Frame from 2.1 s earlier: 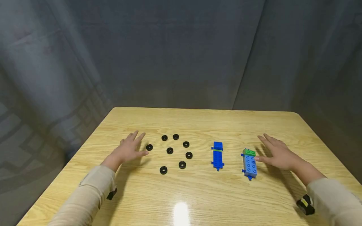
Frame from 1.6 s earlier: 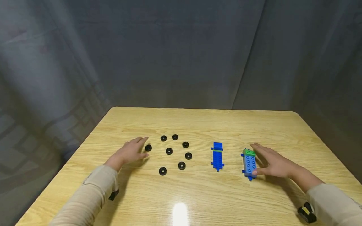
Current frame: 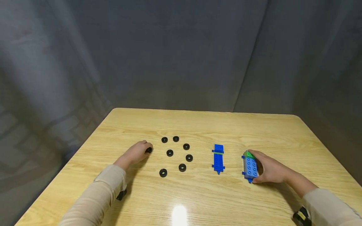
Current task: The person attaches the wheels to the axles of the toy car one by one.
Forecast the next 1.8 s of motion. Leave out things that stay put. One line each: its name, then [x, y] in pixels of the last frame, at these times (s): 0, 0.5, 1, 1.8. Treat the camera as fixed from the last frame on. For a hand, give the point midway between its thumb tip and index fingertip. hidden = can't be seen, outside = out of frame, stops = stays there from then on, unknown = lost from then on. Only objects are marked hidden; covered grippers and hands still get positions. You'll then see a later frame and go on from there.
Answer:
blue and green toy block car: [250, 166] [251, 165] [249, 162] [244, 157]
small black toy wheel: [149, 150] [151, 148] [159, 146] [171, 141]
left hand: [152, 154] [155, 151] [163, 147] [174, 142]
right hand: [253, 167] [254, 165] [252, 163] [247, 158]

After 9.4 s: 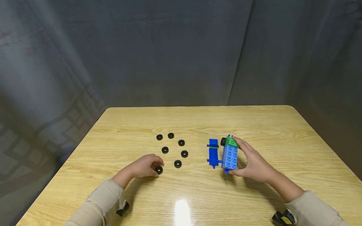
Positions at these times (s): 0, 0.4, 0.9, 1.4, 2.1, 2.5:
small black toy wheel: [159, 170] [159, 169] [161, 168] [164, 164] [174, 161] [182, 159]
left hand: [161, 172] [161, 173] [163, 172] [167, 168] [177, 164] [185, 161]

